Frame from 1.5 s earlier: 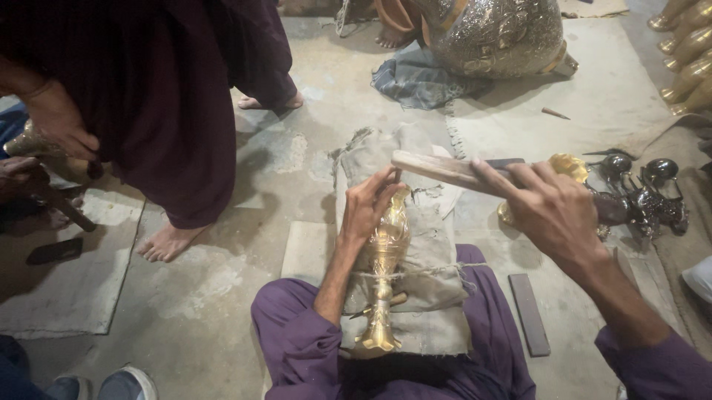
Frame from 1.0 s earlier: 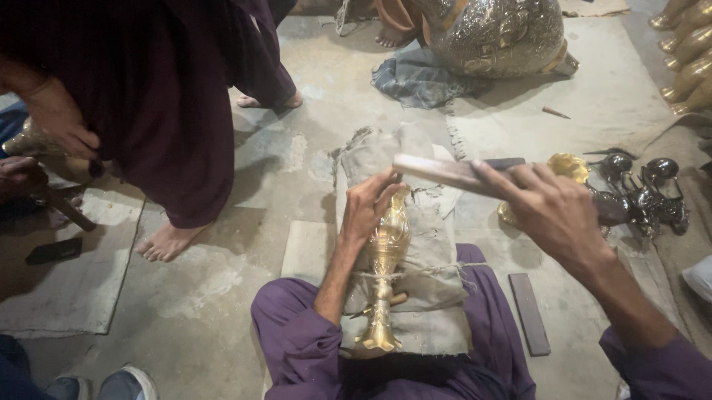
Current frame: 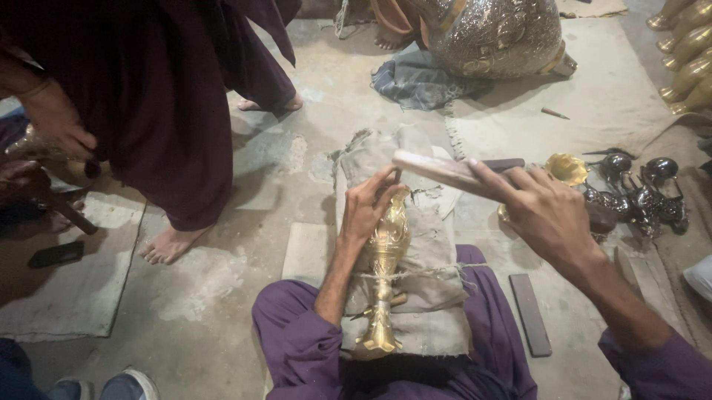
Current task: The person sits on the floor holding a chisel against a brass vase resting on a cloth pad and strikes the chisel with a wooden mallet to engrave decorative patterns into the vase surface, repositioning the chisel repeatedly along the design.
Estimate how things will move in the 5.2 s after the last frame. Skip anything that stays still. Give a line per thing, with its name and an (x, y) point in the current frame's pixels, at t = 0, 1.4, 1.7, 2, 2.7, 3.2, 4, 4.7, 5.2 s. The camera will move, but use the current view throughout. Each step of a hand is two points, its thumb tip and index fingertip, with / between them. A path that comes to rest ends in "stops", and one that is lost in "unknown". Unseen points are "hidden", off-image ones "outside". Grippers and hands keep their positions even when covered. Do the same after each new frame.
wooden mallet stick: (494, 187) (499, 178) (502, 181) (501, 182) (503, 174) (493, 176) (495, 185) (498, 180) (505, 181)
right hand: (500, 202)/(480, 159) (507, 194)/(486, 154) (516, 194)/(490, 158) (508, 188)/(480, 159) (516, 192)/(495, 150) (504, 188)/(480, 156) (506, 195)/(483, 158) (507, 190)/(484, 160) (515, 193)/(485, 161)

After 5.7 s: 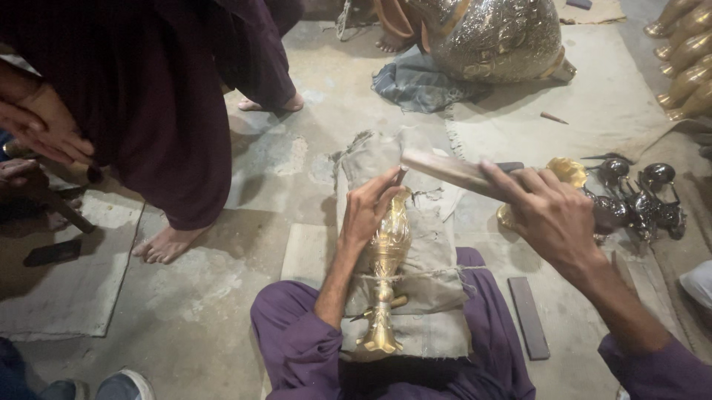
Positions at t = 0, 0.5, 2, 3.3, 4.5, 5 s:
wooden mallet stick: (498, 187) (498, 186) (491, 186) (489, 174) (487, 164) (488, 170)
left hand: (400, 190)/(399, 168) (400, 189)/(398, 168) (394, 189)/(387, 166) (395, 188)/(385, 162) (394, 188)/(391, 161) (394, 188)/(393, 162)
right hand: (506, 199)/(489, 164) (507, 205)/(495, 160) (500, 199)/(480, 164) (504, 181)/(473, 148) (503, 183)/(480, 143) (504, 185)/(479, 151)

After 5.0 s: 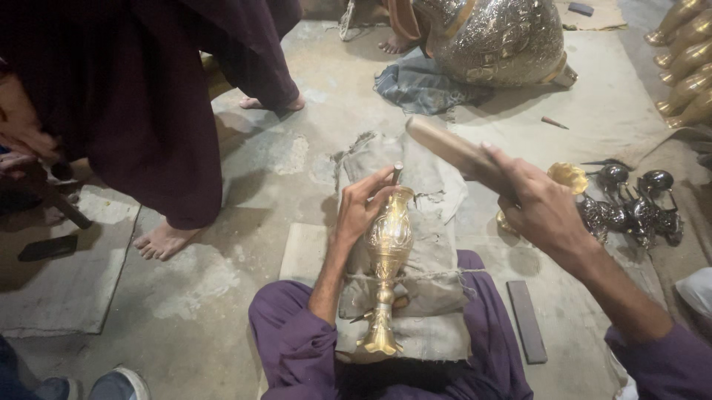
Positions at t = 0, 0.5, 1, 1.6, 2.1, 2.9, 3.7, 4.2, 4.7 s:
wooden mallet stick: (489, 173) (490, 187) (468, 241) (382, 344) (391, 332) (495, 247) (372, 329) (378, 327) (484, 255)
small metal chisel: (395, 177) (396, 177) (329, 214) (347, 287) (345, 287) (403, 179) (344, 274) (343, 270) (396, 174)
left hand: (395, 189)/(395, 164) (395, 189)/(393, 164) (349, 210)/(334, 195) (355, 292)/(336, 271) (353, 305)/(336, 276) (407, 188)/(404, 162) (359, 281)/(338, 267) (349, 273)/(333, 256) (399, 188)/(393, 161)
right hand: (505, 188)/(481, 153) (508, 199)/(483, 160) (482, 269)/(472, 233) (403, 356)/(394, 326) (409, 348)/(404, 320) (445, 299)/(452, 284) (400, 349)/(396, 319) (406, 354)/(405, 327) (434, 308)/(443, 288)

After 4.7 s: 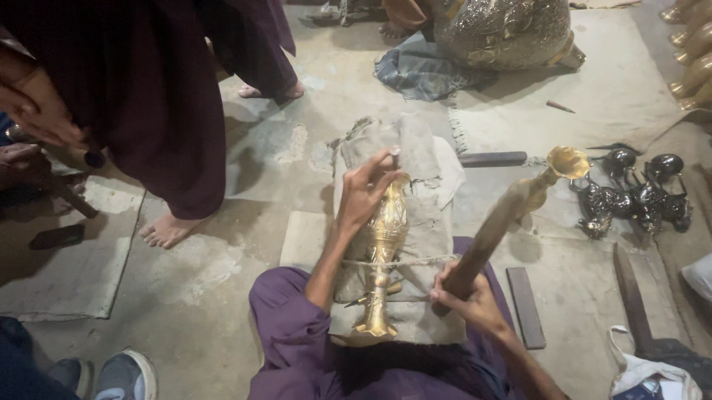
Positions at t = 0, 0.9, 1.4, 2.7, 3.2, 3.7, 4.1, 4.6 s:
wooden mallet stick: (485, 242) (501, 185) (501, 181) (500, 169) (499, 162) (497, 162) (501, 172) (500, 169)
right hand: (434, 295)/(443, 276) (515, 200)/(502, 165) (514, 201)/(499, 164) (517, 187)/(500, 151) (514, 183)/(500, 145) (515, 181)/(494, 145) stops

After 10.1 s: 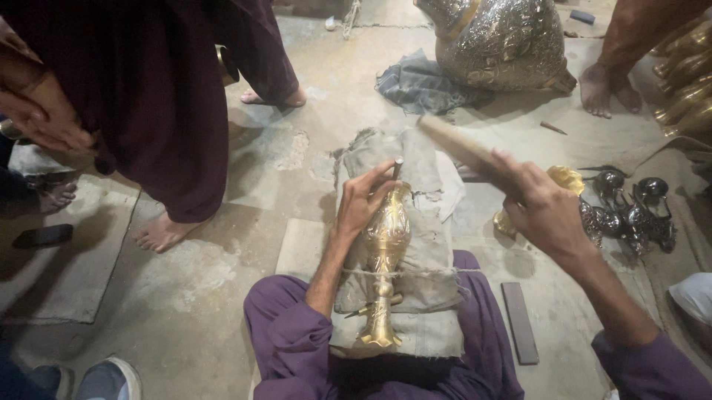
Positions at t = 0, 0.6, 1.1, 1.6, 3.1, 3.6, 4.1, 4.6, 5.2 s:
wooden mallet stick: (495, 169) (498, 177) (495, 165) (493, 163) (500, 187) (491, 189) (453, 281) (385, 338) (389, 318)
small metal chisel: (396, 171) (396, 171) (395, 171) (398, 171) (398, 174) (399, 176) (318, 236) (354, 283) (339, 274)
left hand: (396, 184)/(393, 158) (398, 184)/(395, 157) (397, 185)/(394, 158) (398, 185)/(395, 159) (397, 186)/(399, 162) (394, 185)/(397, 164) (334, 235)/(317, 214) (363, 287)/(346, 268) (353, 292)/(338, 264)
right hand: (510, 198)/(496, 153) (505, 186)/(487, 149) (505, 189)/(489, 147) (507, 188)/(486, 146) (510, 201)/(486, 164) (505, 208)/(487, 165) (457, 316)/(447, 275) (409, 354)/(396, 319) (409, 347)/(404, 313)

